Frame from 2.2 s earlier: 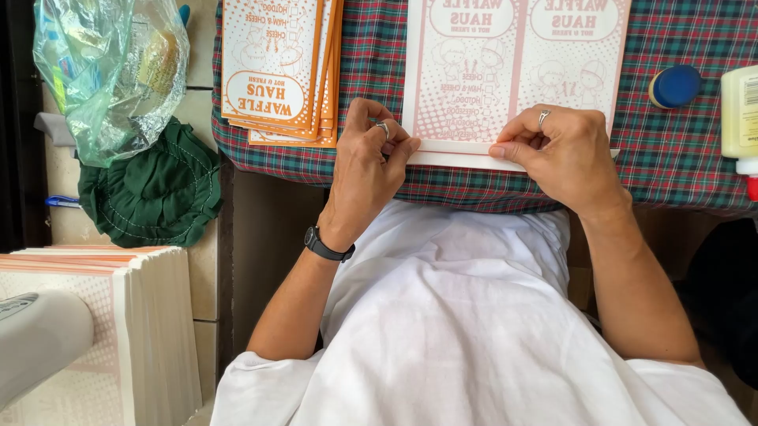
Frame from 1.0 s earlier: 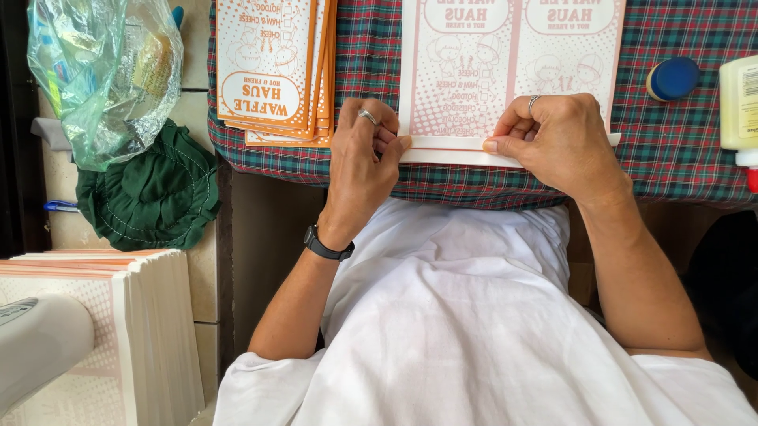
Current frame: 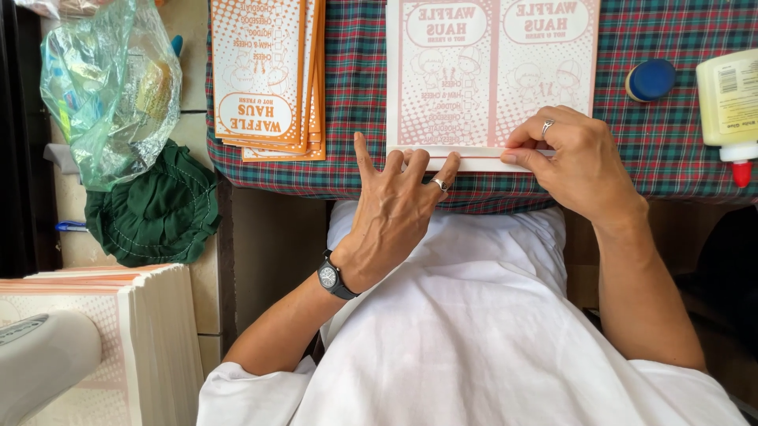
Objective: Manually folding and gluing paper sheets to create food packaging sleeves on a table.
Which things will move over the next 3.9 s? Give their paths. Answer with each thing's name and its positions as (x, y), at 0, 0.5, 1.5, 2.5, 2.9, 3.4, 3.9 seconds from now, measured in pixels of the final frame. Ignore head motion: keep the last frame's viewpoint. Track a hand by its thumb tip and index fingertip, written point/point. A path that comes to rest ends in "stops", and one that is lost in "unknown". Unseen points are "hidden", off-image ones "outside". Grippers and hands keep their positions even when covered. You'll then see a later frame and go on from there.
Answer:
small round blue-lidded jar: (650, 79) (650, 79) (650, 79) (652, 83) (533, 161) (569, 154) (599, 154)
left hand: (420, 183)/(456, 152) (461, 197)/(481, 149) (465, 208)/(493, 149) (459, 215)/(494, 150) (456, 213)/(488, 148) (455, 210)/(489, 149) (452, 207)/(493, 147)
right hand: (501, 154)/(511, 149) (501, 153)/(513, 145) (551, 154)/(563, 150) (633, 98)/(662, 85) (521, 179)/(532, 143) (550, 166)/(572, 135) (581, 164)/(607, 135)

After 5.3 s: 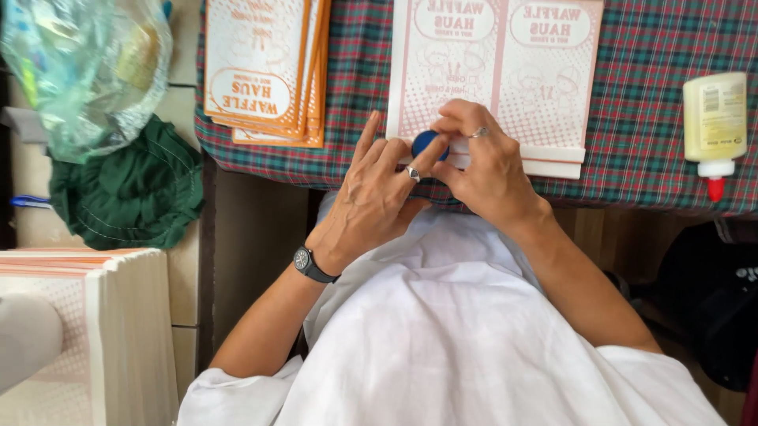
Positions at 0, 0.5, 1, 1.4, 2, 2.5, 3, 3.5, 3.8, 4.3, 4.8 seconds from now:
printed Waffle Haus paper sheet: (494, 71) (494, 75) (495, 77) (497, 75) (500, 75) (499, 79) (495, 56) (489, 46) stops
small round blue-lidded jar: (430, 148) (458, 155) (446, 151) hidden hidden hidden (350, 130) stops
left hand: (427, 201)/(441, 134) (473, 168)/(464, 150) (461, 163)/(459, 151) (370, 136)/(380, 127) (387, 142)/(375, 160) (401, 141)/(424, 110) (458, 146)/(451, 160) (471, 166)/(468, 175) (494, 169)/(494, 146) (532, 140)/(511, 135) (525, 140)/(516, 139)
right hand: (420, 164)/(440, 113) (466, 162)/(471, 157) (467, 163)/(470, 156) (469, 161)/(470, 155) (456, 157)/(474, 152) (476, 146)/(474, 158) (540, 123)/(540, 126) (555, 154)/(558, 154) (549, 150)/(553, 151) (556, 149)/(557, 136) (553, 143)/(558, 148)

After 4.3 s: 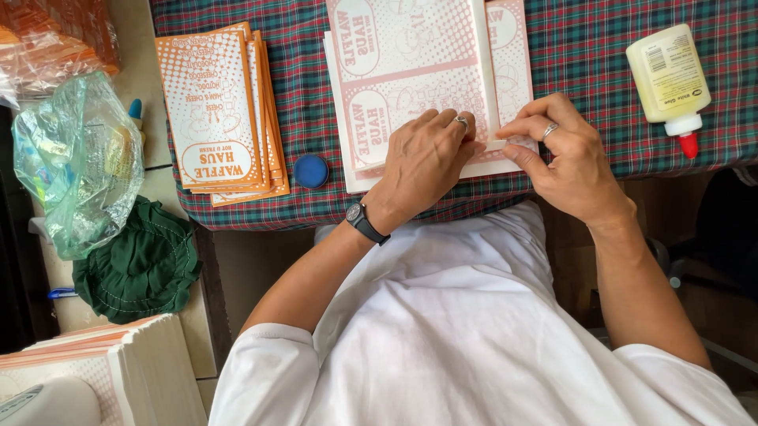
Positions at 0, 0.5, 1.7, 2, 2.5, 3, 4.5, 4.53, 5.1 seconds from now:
left hand: (481, 140)/(459, 141) (473, 142)/(463, 144) (468, 163)/(456, 131) (385, 162)/(376, 155) (364, 158)/(353, 168) (362, 155)/(352, 171) (365, 160)/(357, 159) (359, 160)/(354, 156) (329, 167)/(315, 154)
right hand: (503, 145)/(500, 132) (503, 138)/(508, 141) (496, 170)/(482, 165) (463, 186)/(450, 157) (453, 186)/(435, 157) (456, 179)/(438, 159) stops

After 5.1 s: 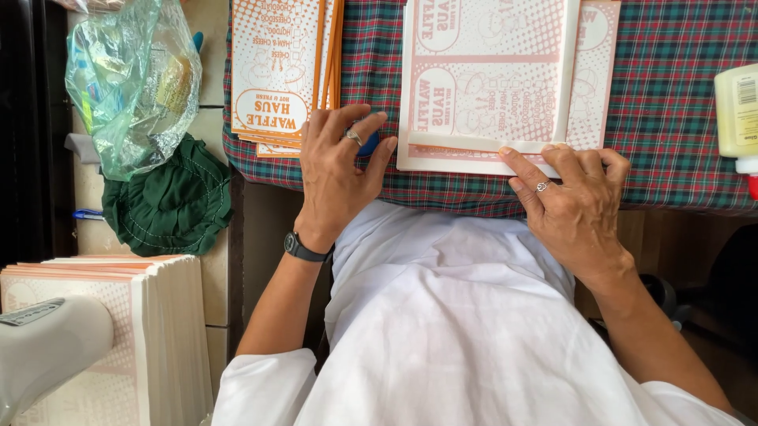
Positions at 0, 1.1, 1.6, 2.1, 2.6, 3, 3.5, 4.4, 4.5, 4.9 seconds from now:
printed Waffle Haus paper sheet: (490, 56) (494, 54) (489, 57) (492, 56) (495, 54) (491, 57) (493, 53) (486, 72) stops
small round blue-lidded jar: (367, 142) (438, 140) (509, 147) (409, 129) (366, 117) (443, 139) (531, 142) (595, 142) (556, 148) outside
left hand: (394, 136)/(384, 118) (458, 153)/(462, 128) (532, 156)/(532, 138) (431, 143)/(433, 125) (390, 124)/(384, 100) (466, 151)/(465, 132) (535, 167)/(536, 149) (511, 196)/(525, 181) (514, 190)/(522, 176) (507, 179)/(514, 185)
right hand: (512, 174)/(503, 152) (517, 179)/(512, 147) (564, 168)/(559, 131) (572, 166)/(559, 139) (570, 166)/(562, 141) (566, 168)/(560, 139) (519, 184)/(529, 154) (564, 144)/(591, 137) (524, 152)/(548, 142) outside

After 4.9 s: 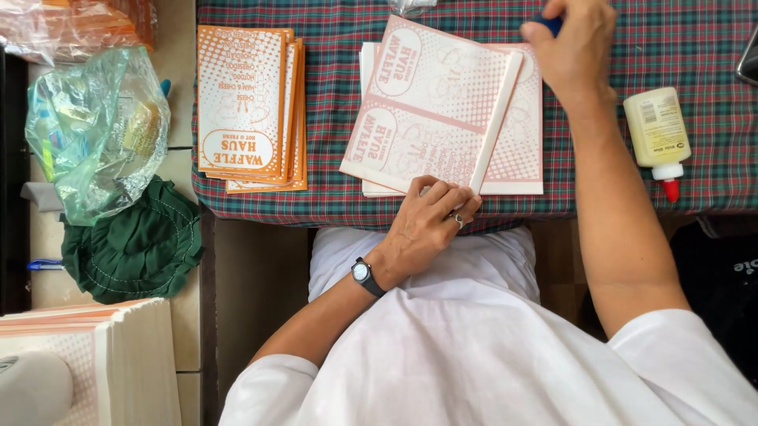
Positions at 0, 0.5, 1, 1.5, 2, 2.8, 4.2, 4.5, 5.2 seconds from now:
printed Waffle Haus paper sheet: (431, 109) (437, 141) (427, 210) (424, 216) (417, 225) (416, 229) (447, 111) stops
left hand: (464, 198)/(471, 203) (486, 226)/(495, 214) (472, 180)/(470, 139) (453, 178)/(446, 164) (431, 166)/(414, 166) (431, 186)/(416, 179) (406, 180)/(415, 180) (415, 181)/(412, 180) (420, 177)/(412, 182)
right hand: (526, 27)/(550, 21) (515, 131)/(512, 136) (485, 195)/(475, 192) (479, 208)/(469, 187) (485, 240)/(491, 228) (487, 225)/(491, 206) (476, 181)/(475, 181) (477, 179)/(476, 182) (530, 96)/(529, 95)

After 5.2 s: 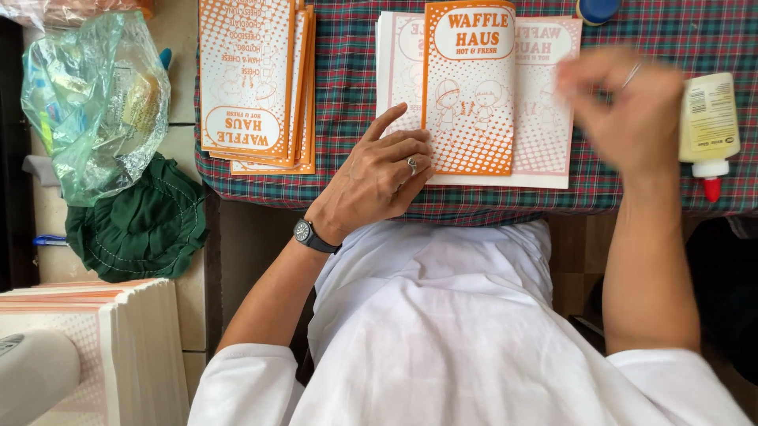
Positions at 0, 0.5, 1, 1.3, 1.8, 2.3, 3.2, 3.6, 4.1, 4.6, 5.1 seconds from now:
printed Waffle Haus paper sheet: (469, 90) (466, 91) (469, 92) (467, 95) (464, 98) (467, 98) (414, 173) (261, 78) (247, 87) stops
small round blue-lidded jar: (597, 8) (533, 85) (566, 152) (511, 143) (510, 44) (546, 163) (637, 134) (643, 126) stops
left hand: (436, 166)/(427, 171) (434, 154)/(432, 160) (424, 154)/(466, 157) (418, 146)/(481, 159) (430, 152)/(450, 122) (422, 148)/(445, 145) (379, 183)/(417, 187) outside/(203, 7) (388, 186)/(379, 121) (396, 183)/(377, 123) (403, 184)/(392, 162)
right hand: (565, 78)/(564, 76) (543, 93)/(538, 85) (559, 156)/(560, 146) (495, 147)/(503, 131) (495, 48)/(506, 26) (532, 163)/(541, 151) (633, 141)/(634, 121) (539, 165)/(556, 145) (533, 186)/(565, 151) (533, 184)/(570, 150) (535, 182)/(565, 156)

